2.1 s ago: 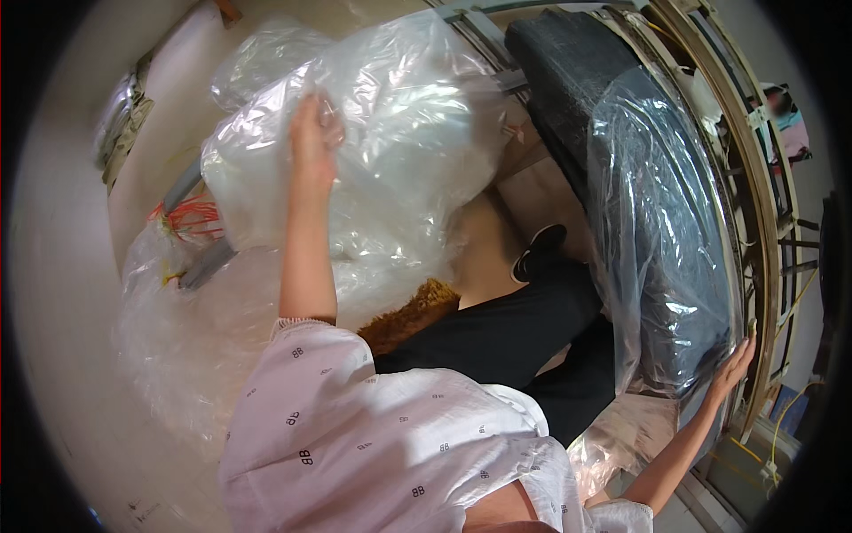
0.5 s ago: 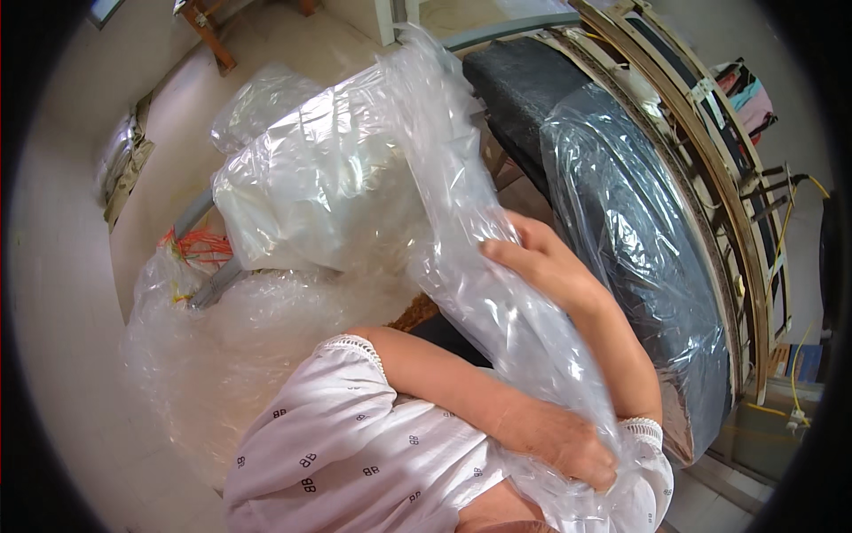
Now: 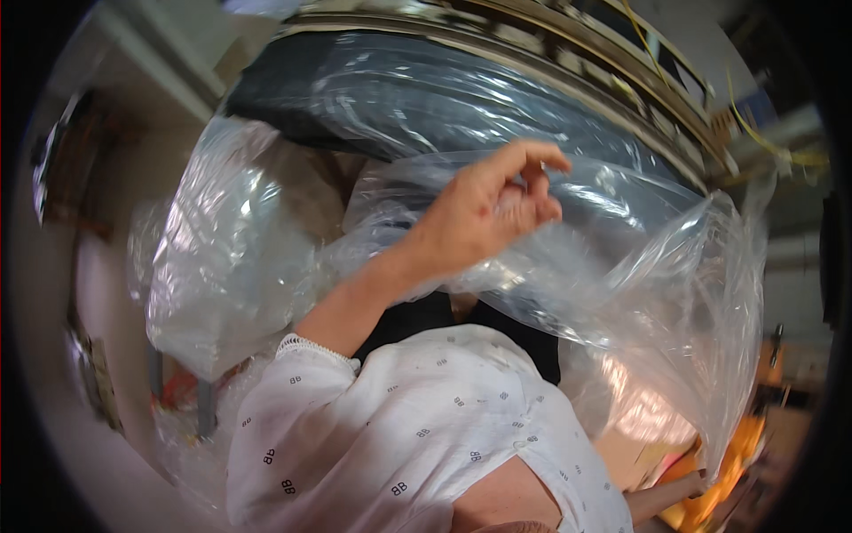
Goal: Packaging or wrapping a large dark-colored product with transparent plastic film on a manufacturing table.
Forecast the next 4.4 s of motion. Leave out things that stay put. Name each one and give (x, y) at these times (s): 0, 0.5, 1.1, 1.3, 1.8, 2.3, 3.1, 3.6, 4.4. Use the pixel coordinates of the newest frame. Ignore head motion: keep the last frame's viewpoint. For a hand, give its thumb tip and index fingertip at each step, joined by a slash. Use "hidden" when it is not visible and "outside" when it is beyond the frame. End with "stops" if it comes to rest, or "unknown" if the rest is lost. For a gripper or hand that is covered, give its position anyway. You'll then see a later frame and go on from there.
clear plastic film sheet: (572, 266) (602, 272) (504, 212) (512, 225) (503, 239) (508, 218) (469, 178) (445, 157) (433, 153)
clear plastic film sheet: (479, 107) (479, 107) (479, 107) (499, 135) (448, 148) (461, 126) (477, 130) (459, 116) (455, 112)
left hand: (555, 210)/(569, 173) (619, 157)/(609, 154) (345, 71)/(342, 69) (375, 68)/(363, 55) (270, 42)/(262, 34) (320, 219)/(327, 204) (333, 92)/(318, 71) (298, 56)/(280, 61) (269, 48)/(265, 52)
right hand: (724, 436)/(731, 431) (687, 268)/(704, 242) (684, 224)/(683, 226) (680, 217)/(683, 224) (651, 178)/(658, 194) (658, 178)/(657, 183) (673, 203)/(674, 213) stops

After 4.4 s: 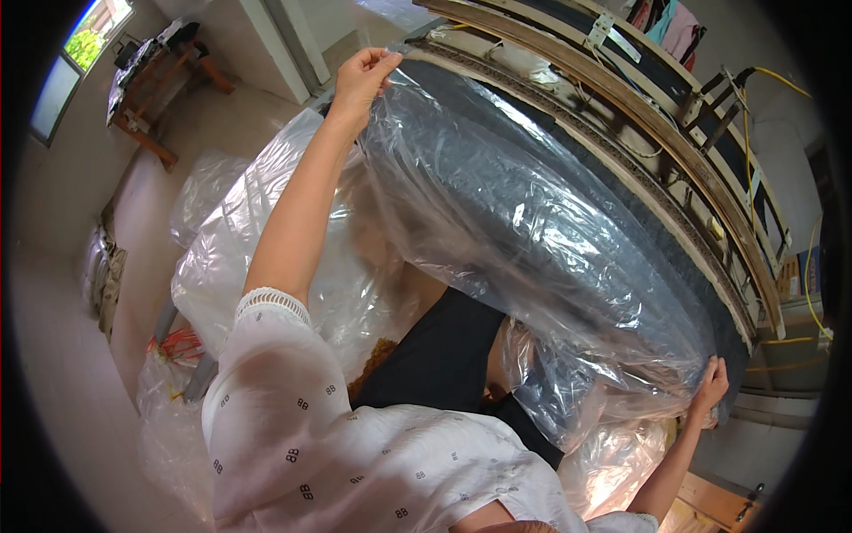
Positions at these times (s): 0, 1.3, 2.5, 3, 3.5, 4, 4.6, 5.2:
clear plastic film sheet: (532, 247) (514, 254) (564, 334) (569, 345) (621, 298) (607, 282) (614, 286) (620, 304)
clear plastic film sheet: (566, 207) (553, 219) hidden hidden hidden hidden hidden hidden
long wooden heat-sealer press bar: (659, 127) (659, 127) (659, 127) (659, 127) (659, 127) (659, 127) (644, 175) (670, 143)
left hand: (399, 60)/(393, 61) (370, 79)/(367, 79) (303, 42)/(297, 39) (232, 93)/(237, 92) (362, 45)/(362, 49) (408, 37)/(406, 39) (379, 32)/(384, 37) (341, 18)/(340, 21)
right hand: (716, 357)/(713, 371) (720, 362)/(715, 367) (688, 382)/(686, 382) (694, 370)/(695, 371) (772, 330)/(771, 328) (745, 307)/(744, 313) (753, 318)/(749, 325) (737, 352)/(731, 364)

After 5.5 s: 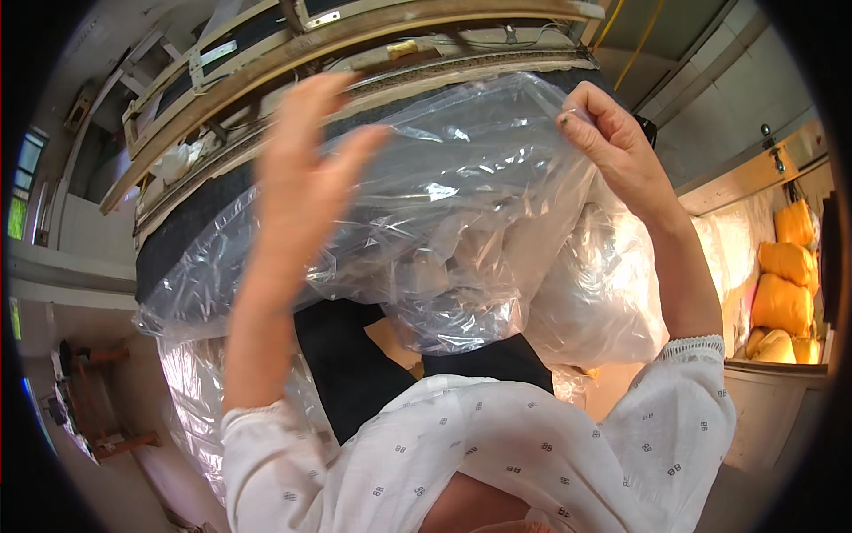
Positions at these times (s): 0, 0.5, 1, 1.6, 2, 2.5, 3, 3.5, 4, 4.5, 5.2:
clear plastic film sheet: (419, 213) (433, 281) (384, 341) (453, 204) (377, 242) (313, 263) (276, 276) (324, 256) (450, 239) (444, 210) (436, 229)
left hand: (387, 135)/(357, 80) (134, 382)/(135, 375) (92, 331)/(89, 326) (151, 301)/(152, 305) (146, 292)/(150, 296) (146, 257)/(152, 257) (151, 251)/(152, 253) (154, 246)/(154, 248) (148, 250)/(147, 255) (138, 290)/(135, 295) (135, 294)/(134, 297)
right hand: (562, 125)/(580, 132) (545, 154)/(534, 139) (651, 330)/(650, 322) (625, 97)/(625, 79) (600, 92)/(596, 77) (308, 166)/(310, 160) (179, 215)/(188, 223) (522, 152)/(507, 143) (743, 132)/(742, 118) (594, 137)/(606, 122) (588, 111)/(589, 114)

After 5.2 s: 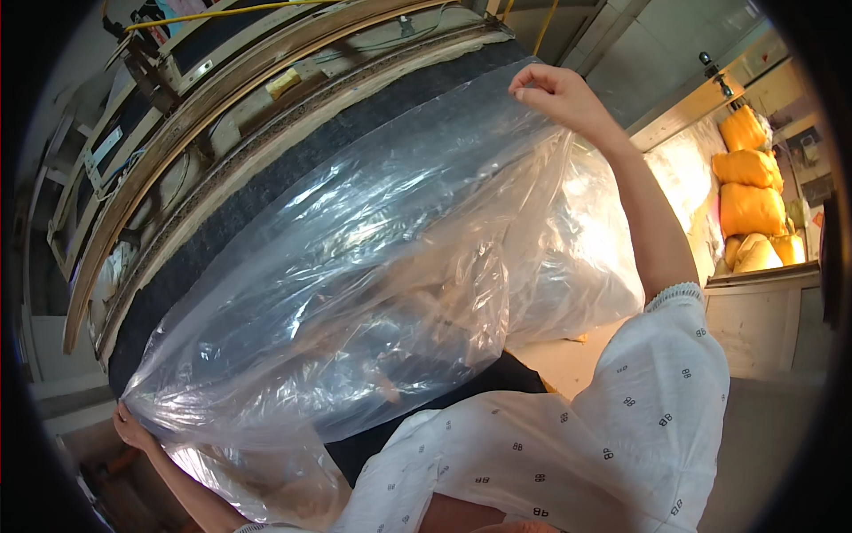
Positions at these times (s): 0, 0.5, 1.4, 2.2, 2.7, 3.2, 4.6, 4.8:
clear plastic film sheet: (379, 266) (370, 266) (316, 270) (314, 247) (323, 239) (333, 274) (479, 332) (480, 237)
long wooden heat-sealer press bar: (213, 96) (213, 96) (213, 96) (213, 96) (220, 132) (185, 116) (212, 100) (212, 100)
left hand: (119, 403)/(119, 406) (115, 420)/(116, 420) (105, 450)/(101, 442) (97, 345)/(99, 350) (93, 358)/(99, 359) (73, 367)/(64, 360) (110, 370)/(110, 368) (118, 367)/(119, 369)
right hand: (521, 96)/(522, 98) (487, 92)/(490, 91) outside (464, 28)/(484, 28) (484, 14)/(490, 22) (489, 84)/(508, 103) (682, 208)/(684, 203) (678, 25)/(676, 24)

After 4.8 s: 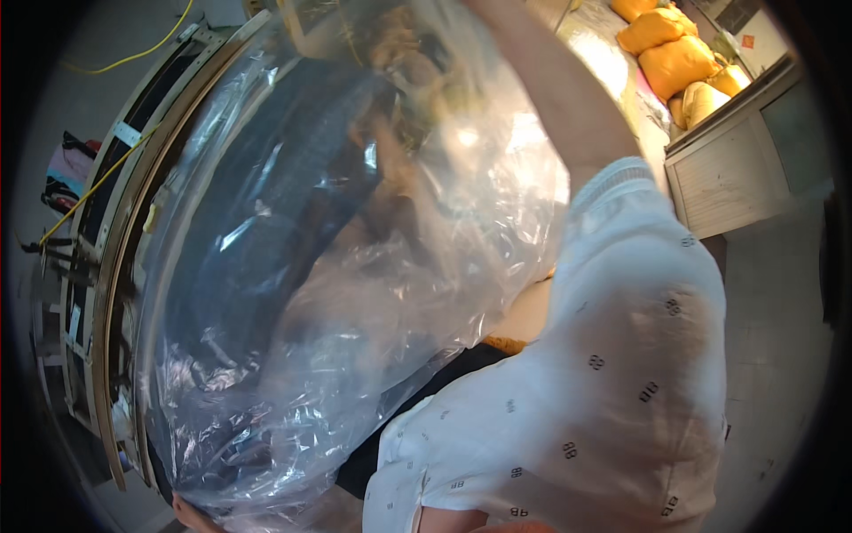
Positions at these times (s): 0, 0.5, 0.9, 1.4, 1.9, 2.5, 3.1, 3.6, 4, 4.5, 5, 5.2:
clear plastic film sheet: (346, 253) (302, 298) (254, 371) (241, 430) (250, 414) (308, 371) (269, 379) (279, 339) (273, 336) (315, 316) (272, 344) (273, 345)
left hand: (171, 493)/(174, 495) (196, 528)/(204, 530) (165, 481)/(167, 482) (157, 476)/(160, 475) (157, 469)/(157, 469) (158, 473)/(159, 474) (162, 478)/(163, 478) (181, 513)/(184, 514) (183, 515)/(185, 516) (184, 517)/(184, 517) outside outside
right hand: outside (301, 87)/(303, 68) (316, 48)/(324, 39) (310, 468)/(284, 470) (369, 238)/(363, 240) (326, 437)/(298, 417) (413, 165)/(376, 146) (336, 97)/(342, 94) (365, 133)/(368, 128) (333, 134)/(333, 122) (277, 150)/(271, 134) (273, 137)/(272, 126)

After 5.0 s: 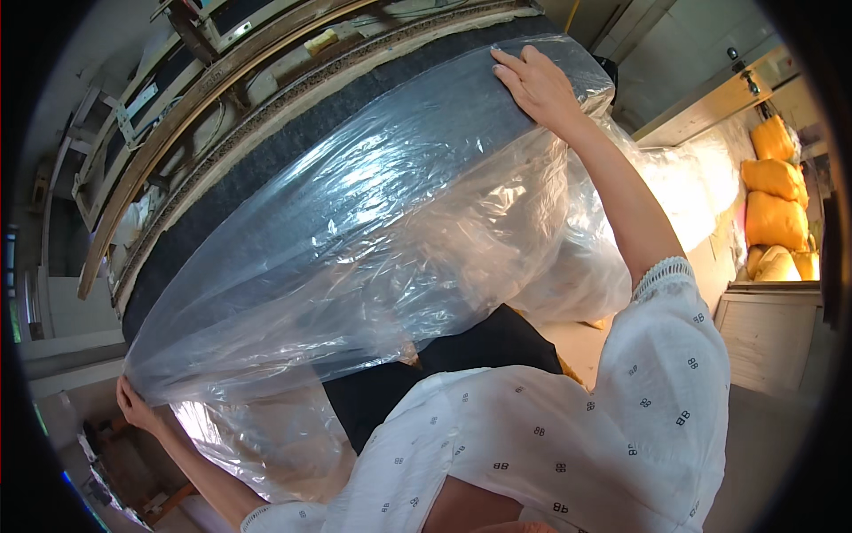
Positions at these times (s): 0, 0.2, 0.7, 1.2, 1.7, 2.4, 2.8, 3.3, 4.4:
clear plastic film sheet: (379, 233) (382, 235) (362, 216) (344, 204) (344, 197) (345, 202) (370, 236) (400, 231) (410, 212)
long wooden heat-sealer press bar: (220, 73) (220, 73) (220, 73) (220, 73) (245, 93) (242, 65) stops
left hand: (122, 381)/(121, 379) (131, 428)/(128, 422) (119, 406)/(117, 397) (114, 288)/(117, 286) (112, 305)/(119, 308) (85, 359)/(85, 355) (134, 484)/(132, 482) (165, 418)/(149, 415) (284, 213)/(280, 216)
right hand: (502, 72)/(500, 55) (498, 59)/(498, 50) outside (495, 6)/(498, 7) (507, 1)/(520, 5) (513, 22)/(506, 32) (435, 103)/(433, 106) (449, 109)/(425, 98) (429, 52)/(429, 48)

